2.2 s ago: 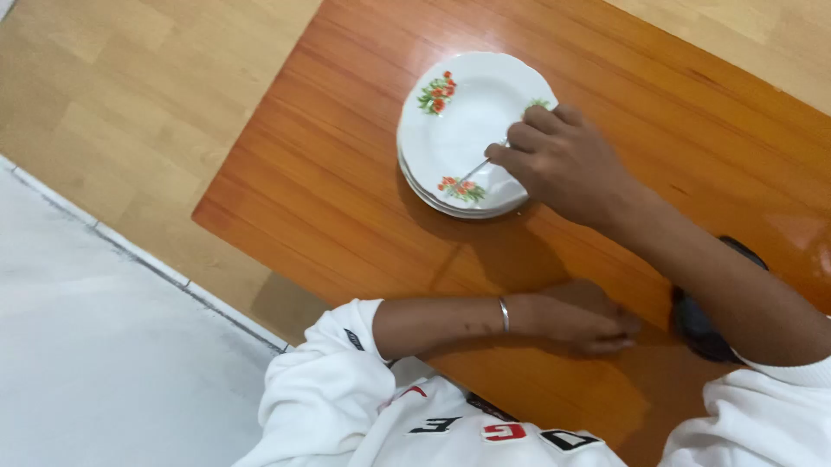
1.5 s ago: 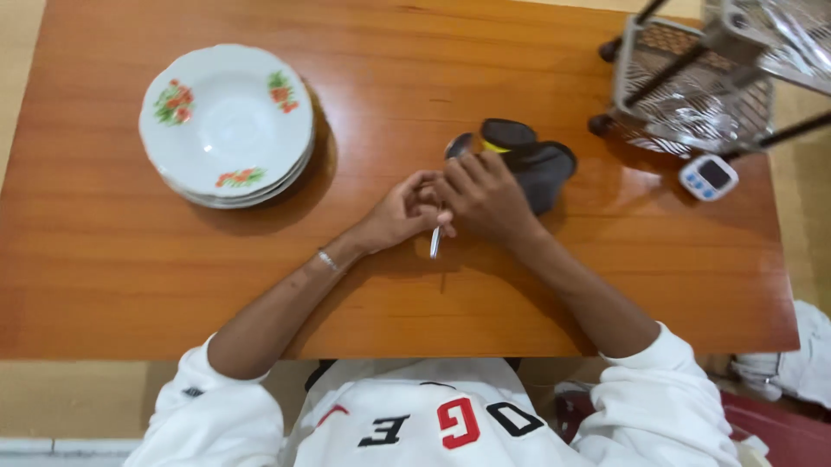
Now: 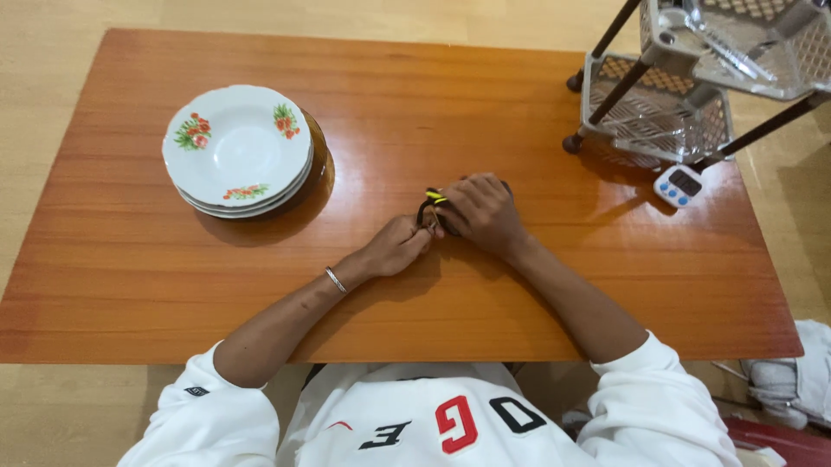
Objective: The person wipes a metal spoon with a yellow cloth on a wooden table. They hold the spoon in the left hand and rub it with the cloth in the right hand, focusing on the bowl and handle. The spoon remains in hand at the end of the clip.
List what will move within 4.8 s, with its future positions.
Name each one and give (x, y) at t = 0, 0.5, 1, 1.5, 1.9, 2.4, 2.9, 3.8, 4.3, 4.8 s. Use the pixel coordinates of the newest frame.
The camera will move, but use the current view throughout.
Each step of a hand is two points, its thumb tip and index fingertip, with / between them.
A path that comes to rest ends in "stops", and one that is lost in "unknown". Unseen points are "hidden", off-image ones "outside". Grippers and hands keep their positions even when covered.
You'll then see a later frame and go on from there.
metal spoon: (432, 226) hidden hidden hidden hidden hidden hidden (405, 179) (423, 210) (415, 195)
yellow and dark grey cloth: (461, 208) (454, 194) (456, 204) (450, 222) (451, 224) (464, 216) (457, 215) (460, 206) (460, 179) (461, 164)
left hand: (429, 233)/(424, 250) (425, 213)/(418, 232) (427, 228)/(427, 229) (435, 234)/(433, 233) (438, 239)/(435, 235) (438, 230)/(428, 233) (437, 222)/(416, 216) (431, 195)/(406, 200) (419, 207)/(429, 223) (411, 201)/(420, 210)
right hand: (434, 208)/(443, 192) (425, 215)/(431, 200) (427, 210)/(427, 200) (436, 204)/(446, 207) (440, 202)/(463, 220) (472, 184)/(470, 183) (469, 176)/(472, 168) (486, 162)/(479, 170) (438, 216)/(433, 196) (441, 204)/(432, 181)

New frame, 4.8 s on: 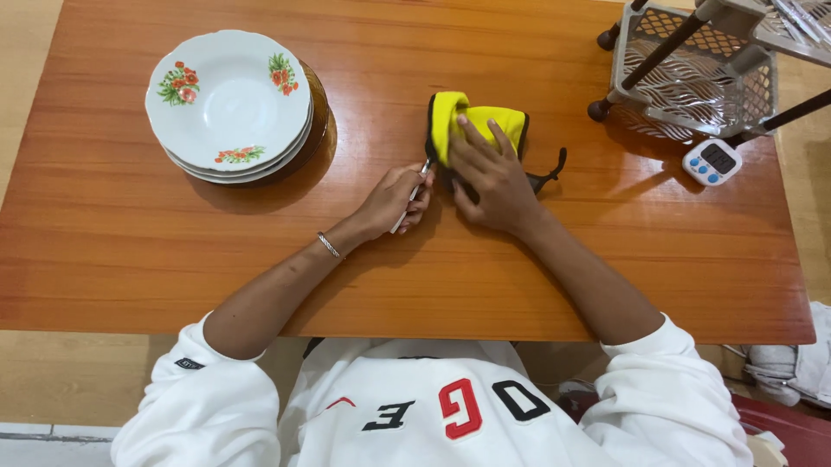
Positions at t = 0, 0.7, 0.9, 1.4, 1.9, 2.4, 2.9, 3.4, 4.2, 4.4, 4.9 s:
metal spoon: (426, 169) (427, 184) (426, 169) (427, 169) (428, 171) (430, 184) (427, 170) (432, 185) (443, 196) stops
yellow and dark grey cloth: (478, 136) (468, 144) (472, 139) (470, 135) (464, 133) (463, 138) (465, 128) (461, 137) (464, 137) (464, 140) (477, 131)
left hand: (421, 175)/(431, 185) (424, 182)/(433, 194) (422, 179)/(434, 189) (423, 180)/(437, 190) (424, 180)/(435, 194) (426, 183)/(434, 201) (426, 177)/(435, 191) (432, 187)/(441, 204) (441, 204)/(425, 204) (442, 209)/(429, 205) (444, 209)/(434, 207)
right hand: (453, 179)/(445, 154) (457, 193)/(431, 160) (463, 182)/(443, 150) (464, 172)/(450, 138) (467, 174)/(444, 146) (463, 188)/(428, 158) (476, 169)/(447, 124) (468, 176)/(431, 157) (447, 199)/(437, 152) (450, 211)/(430, 170) (448, 178)/(436, 152)

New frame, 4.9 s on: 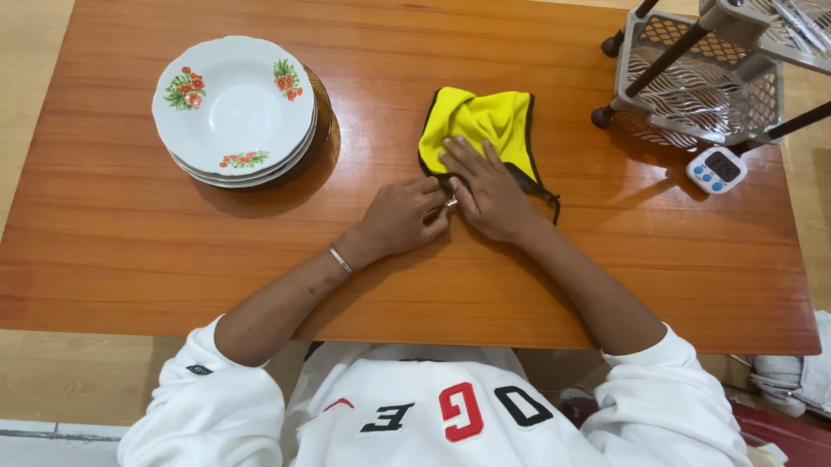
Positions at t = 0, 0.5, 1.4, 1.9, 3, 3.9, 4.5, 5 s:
metal spoon: (449, 204) (444, 190) (445, 181) (444, 178) (428, 192) (439, 184) stops
left hand: (447, 211)/(437, 209) (443, 197)/(435, 193) (436, 194)/(432, 190) stops
right hand: (451, 180)/(438, 155) (447, 188)/(435, 155) (465, 173)/(458, 140) (462, 176)/(457, 144) (448, 196)/(434, 164) (444, 201)/(433, 169) (467, 177)/(462, 142) (461, 183)/(469, 147)

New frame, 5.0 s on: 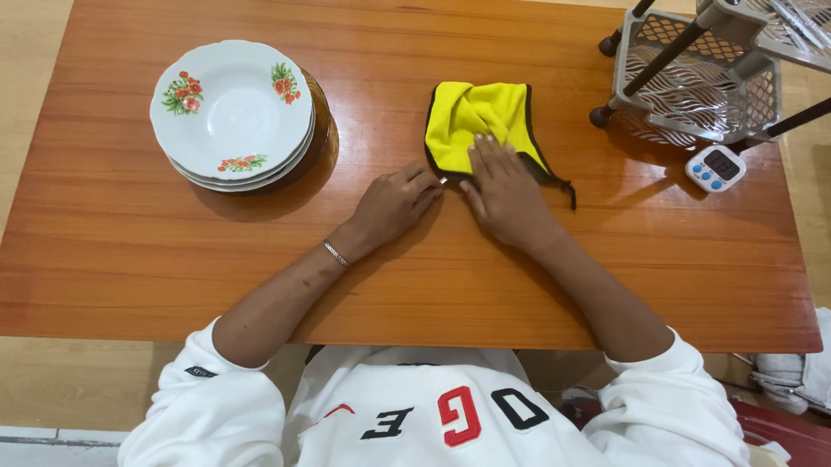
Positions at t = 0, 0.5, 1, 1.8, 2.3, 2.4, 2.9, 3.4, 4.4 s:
right hand: (461, 183)/(469, 148) (454, 218)/(448, 173) (444, 206)/(438, 169) (444, 212)/(446, 170) (440, 204)/(443, 161) (454, 189)/(463, 149) (453, 194)/(459, 160) (434, 225)/(435, 176) (462, 182)/(456, 152)

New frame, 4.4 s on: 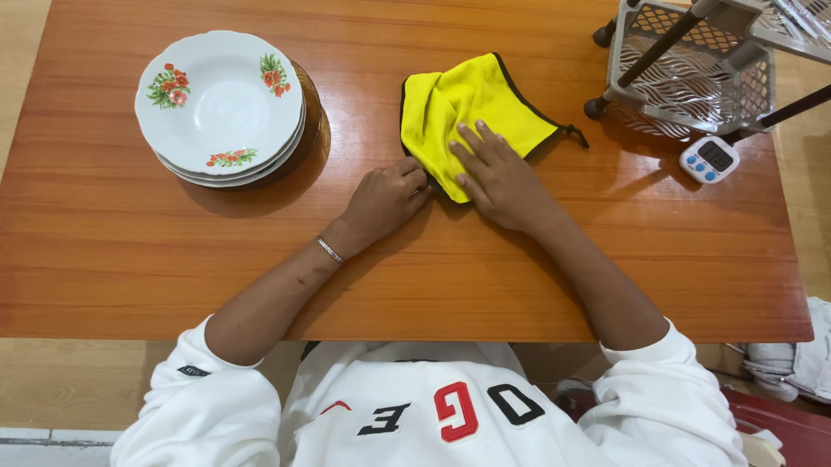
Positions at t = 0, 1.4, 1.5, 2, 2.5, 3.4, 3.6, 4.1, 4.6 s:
left hand: (430, 187)/(418, 189) (431, 187)/(419, 187) (431, 186)/(420, 187) (431, 185)/(418, 189) (429, 187)/(418, 190) (430, 186)/(415, 189) (429, 186)/(418, 185) (430, 186)/(423, 182) (436, 191)/(432, 217)
right hand: (458, 175)/(452, 144) (474, 168)/(473, 134) (478, 168)/(476, 152) (458, 179)/(447, 151) (446, 189)/(437, 164) (446, 190)/(438, 159) (477, 148)/(473, 120) (490, 135)/(472, 119) (469, 159)/(461, 149)

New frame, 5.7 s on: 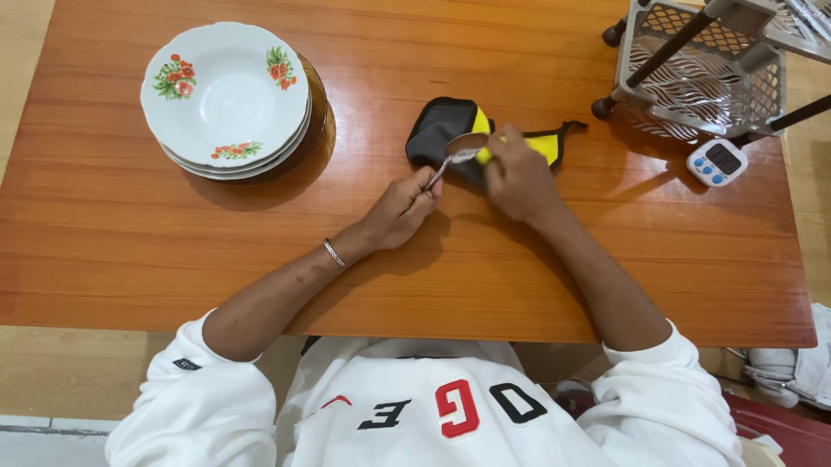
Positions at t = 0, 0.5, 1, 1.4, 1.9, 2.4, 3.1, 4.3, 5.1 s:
yellow and dark grey cloth: (475, 140) (484, 140) (497, 141) (490, 133) (472, 159) (470, 161) (474, 157) (476, 156) (484, 142)
left hand: (429, 193)/(439, 199) (434, 182)/(441, 202) (436, 186)/(437, 205) (441, 189)/(434, 203) (440, 188)/(430, 210) (440, 186)/(434, 213) (444, 189)/(429, 221) (431, 180)/(443, 198) (427, 174)/(443, 188)
right hand: (497, 160)/(487, 155) (463, 179)/(464, 150) (463, 151)/(477, 116) (469, 140)/(478, 133) (468, 156)/(476, 123) (456, 169)/(466, 153) (458, 159)/(472, 147) (444, 188)/(447, 152) (470, 170)/(460, 139)

